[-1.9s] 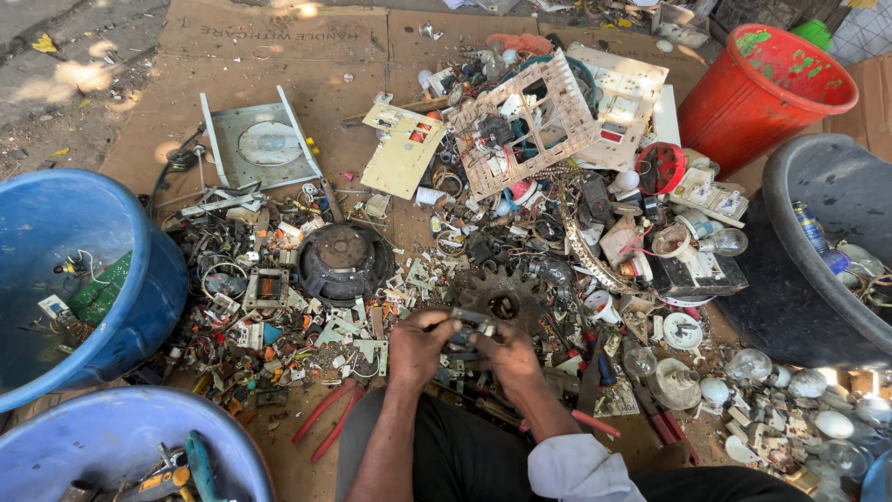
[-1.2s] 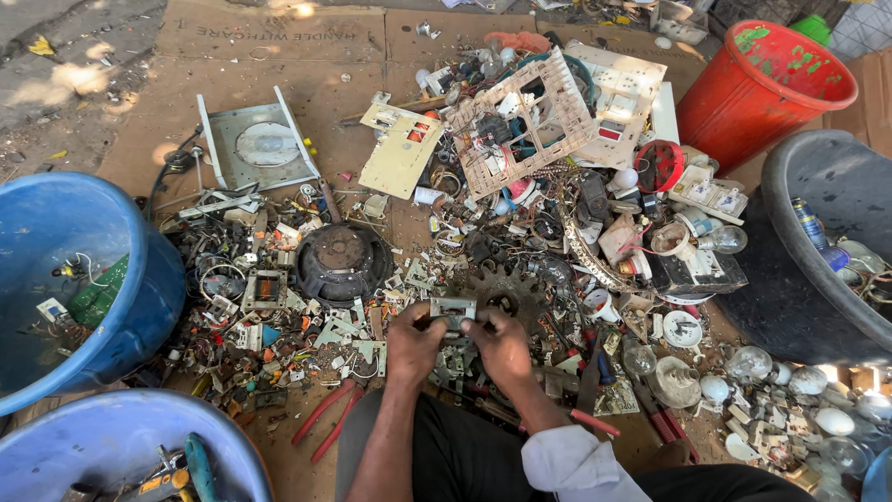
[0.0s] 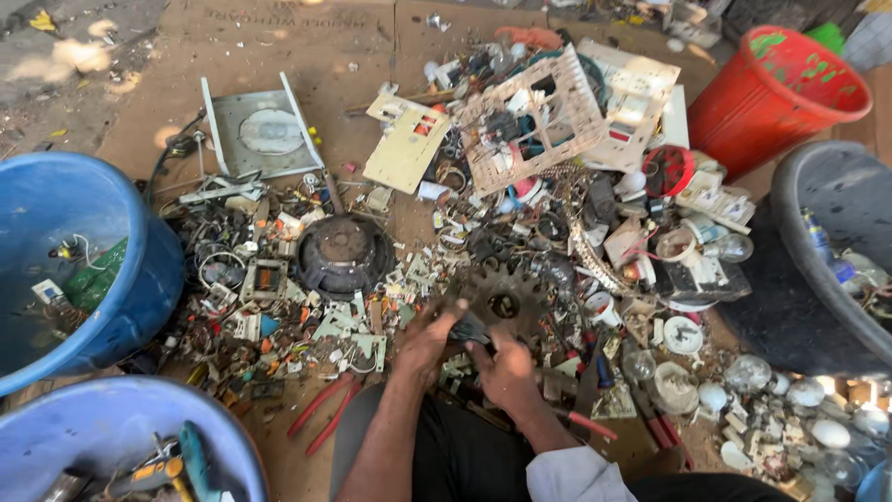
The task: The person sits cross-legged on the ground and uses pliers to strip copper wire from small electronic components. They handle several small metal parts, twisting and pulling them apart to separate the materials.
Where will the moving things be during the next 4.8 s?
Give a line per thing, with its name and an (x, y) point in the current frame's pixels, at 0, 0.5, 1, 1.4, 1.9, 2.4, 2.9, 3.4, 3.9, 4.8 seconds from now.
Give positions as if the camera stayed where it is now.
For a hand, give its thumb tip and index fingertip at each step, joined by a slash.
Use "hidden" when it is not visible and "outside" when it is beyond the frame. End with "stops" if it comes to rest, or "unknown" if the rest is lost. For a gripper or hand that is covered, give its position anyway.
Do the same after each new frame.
small transformer with copper coil: (468, 329) (406, 306) (444, 327) (439, 323) (420, 312) (455, 329) (416, 317) (468, 329) (412, 314) (421, 318)
pale metal lamination plates: hidden hidden hidden hidden hidden hidden hidden hidden (450, 360) (474, 326)
left hand: (456, 303)/(448, 306) (391, 294)/(394, 294) (425, 303)/(440, 304) (419, 298)/(423, 303) (404, 301)/(406, 301) (436, 302)/(441, 310) (402, 297)/(410, 299) (465, 309)/(460, 305) (424, 294)/(414, 299) (436, 304)/(431, 310)
right hand: (472, 348)/(483, 341) (454, 359)/(465, 324) (451, 346)/(468, 331) (461, 339)/(462, 327) (465, 348)/(474, 326) (451, 350)/(466, 334) (517, 323)/(530, 315) (481, 349)/(487, 342) (484, 350)/(490, 344) (498, 332)/(493, 331)

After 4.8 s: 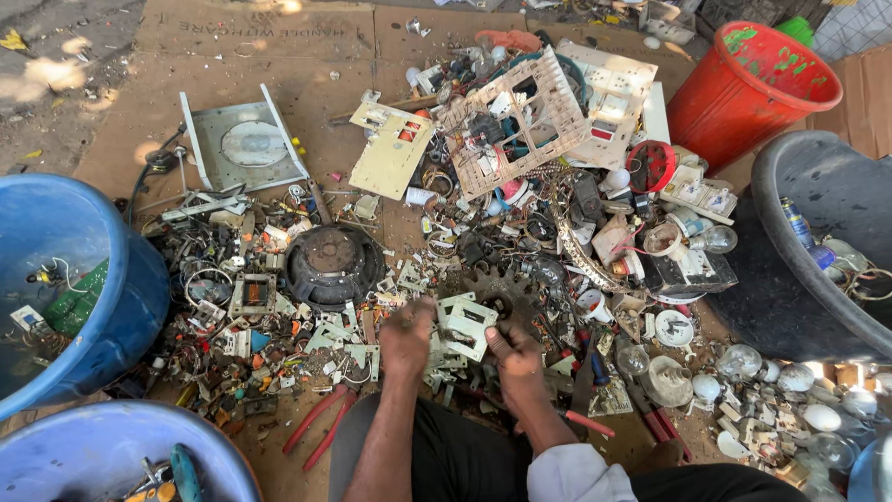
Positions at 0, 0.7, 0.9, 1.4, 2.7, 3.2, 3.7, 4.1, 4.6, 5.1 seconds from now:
small transformer with copper coil: (413, 319) (473, 333) (474, 334) (471, 333) hidden hidden (477, 343) (519, 387) (514, 392) (513, 394)
pale metal lamination plates: (466, 325) (478, 335) (479, 334) (477, 333) hidden hidden (421, 347) stops
left hand: (426, 305)/(422, 311) (465, 331)/(460, 311) (461, 328)/(460, 309) (453, 321)/(457, 303) (421, 318)/(418, 309) (383, 309)/(379, 304) (465, 314)/(473, 315) (507, 342)/(525, 365) (503, 349)/(524, 377) (498, 345)/(529, 376)
right hand: (489, 330)/(484, 329) (497, 331)/(494, 331) (506, 328)/(498, 332) (506, 328)/(500, 330) (492, 340)/(495, 330) (423, 353)/(428, 314) (465, 359)/(472, 327) (517, 402)/(521, 361) (529, 384)/(521, 368) (540, 382)/(524, 365)

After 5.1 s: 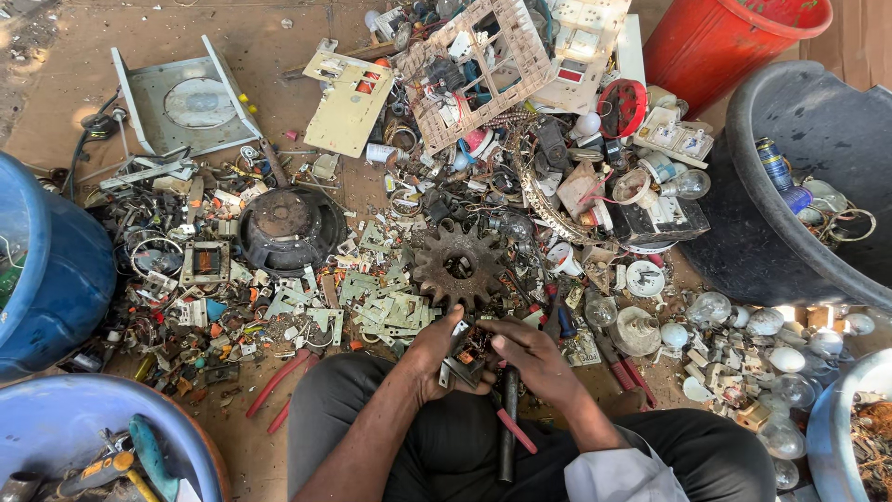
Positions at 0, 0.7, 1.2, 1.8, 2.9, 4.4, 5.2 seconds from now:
left hand: (456, 307)/(490, 336) (467, 307)/(500, 342) (468, 308)/(468, 320) (468, 306)/(469, 317) (483, 345)/(484, 324) (491, 361)/(483, 332) (483, 360)/(489, 332)
right hand: (496, 341)/(482, 326) (496, 357)/(487, 343) (490, 350)/(494, 335) (497, 343)/(488, 332) (502, 343)/(494, 326) stops

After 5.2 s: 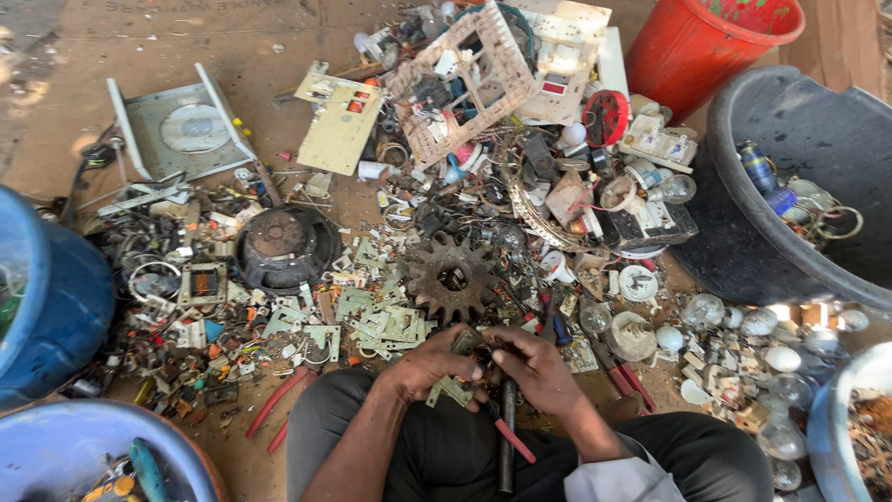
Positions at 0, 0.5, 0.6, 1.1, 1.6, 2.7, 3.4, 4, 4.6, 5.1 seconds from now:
small transformer with copper coil: (477, 357) (478, 355) (477, 351) (478, 353) (477, 353) (479, 362) (494, 382) (511, 391) (508, 405) (483, 388)
clump of copper wire: hidden hidden hidden hidden hidden hidden hidden (544, 374) (581, 379) hidden
grey metal core pieces: hidden hidden hidden hidden hidden hidden (471, 396) (476, 410) (480, 423) (458, 416)
left hand: (480, 372)/(486, 344) (492, 373)/(487, 342) (491, 375)/(484, 338) (492, 347)/(491, 332) (486, 375)/(472, 338) (475, 364)/(476, 346) (493, 364)/(513, 357) (521, 415)/(539, 371) (507, 401)/(533, 374) (480, 389)/(507, 356)
right hand: (498, 358)/(488, 335) (496, 353)/(491, 339) (495, 353)/(496, 328) (492, 357)/(489, 345) (501, 364)/(489, 338) (501, 362)/(495, 343) (526, 373)/(516, 336) (541, 375)/(541, 353) (578, 360)/(569, 365) unknown

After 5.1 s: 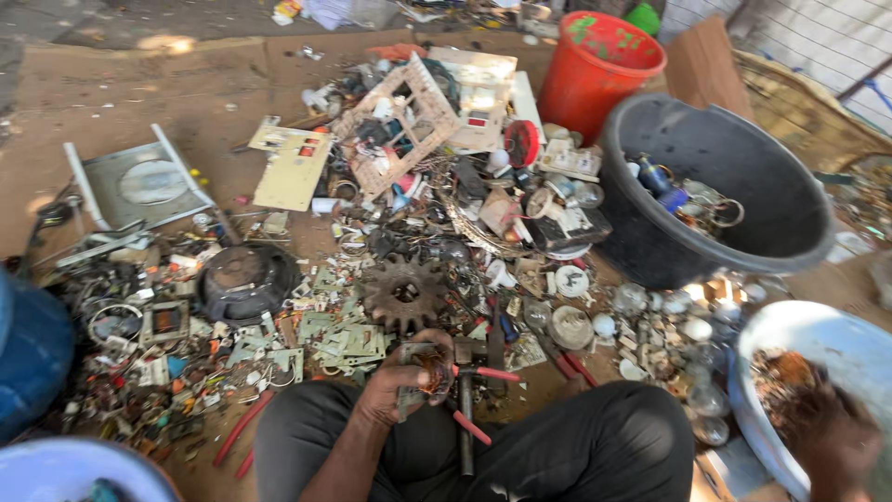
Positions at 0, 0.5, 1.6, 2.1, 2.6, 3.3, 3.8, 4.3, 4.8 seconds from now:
small transformer with copper coil: (429, 371) (437, 366) (454, 353) (458, 357) (441, 362) (436, 360) (452, 370) (446, 372) (438, 376)
grey metal core pieces: (408, 399) (416, 385) (409, 375) (422, 371) (314, 364) hidden hidden hidden hidden
left hand: (425, 370)/(450, 342) (428, 341)/(451, 329) (417, 333)/(438, 344) (444, 353)/(448, 347) (326, 350)/(341, 333) (122, 360)/(150, 370) (450, 394)/(447, 340) (439, 377)/(444, 344) (452, 390)/(454, 354)

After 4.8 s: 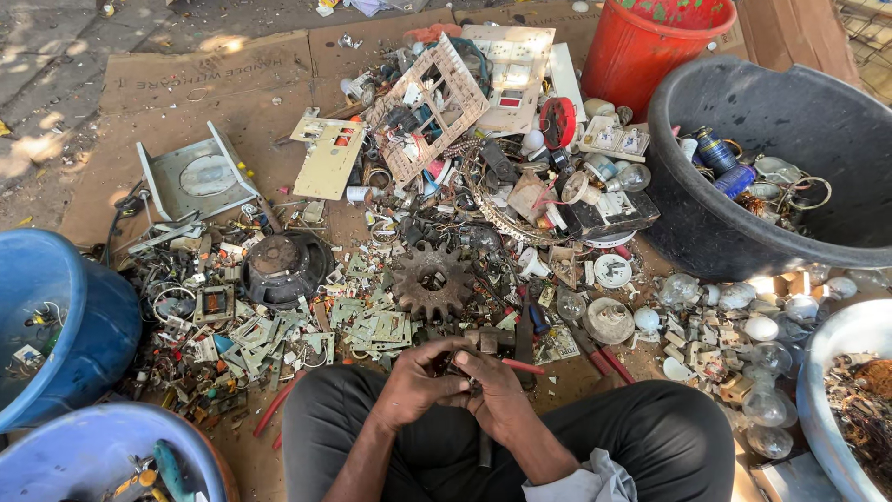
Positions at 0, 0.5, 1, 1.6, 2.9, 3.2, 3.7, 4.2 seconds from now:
small transformer with copper coil: (453, 367) (452, 370) (449, 371) (445, 374) (454, 366) (455, 361) (450, 357) (401, 337)
left hand: (465, 382)/(469, 345) (464, 389)/(464, 343) (458, 395)/(462, 350) (460, 402)/(463, 355) (437, 345)/(450, 328) (437, 346)/(456, 327) (429, 335)/(444, 340) (367, 332)/(397, 325)
right hand: (466, 356)/(451, 357) (474, 357)/(461, 359) (467, 364)/(456, 362) (464, 367)/(452, 372) (471, 355)/(454, 354) (476, 344)/(458, 338) (455, 367)/(448, 352) (456, 361)/(452, 350)

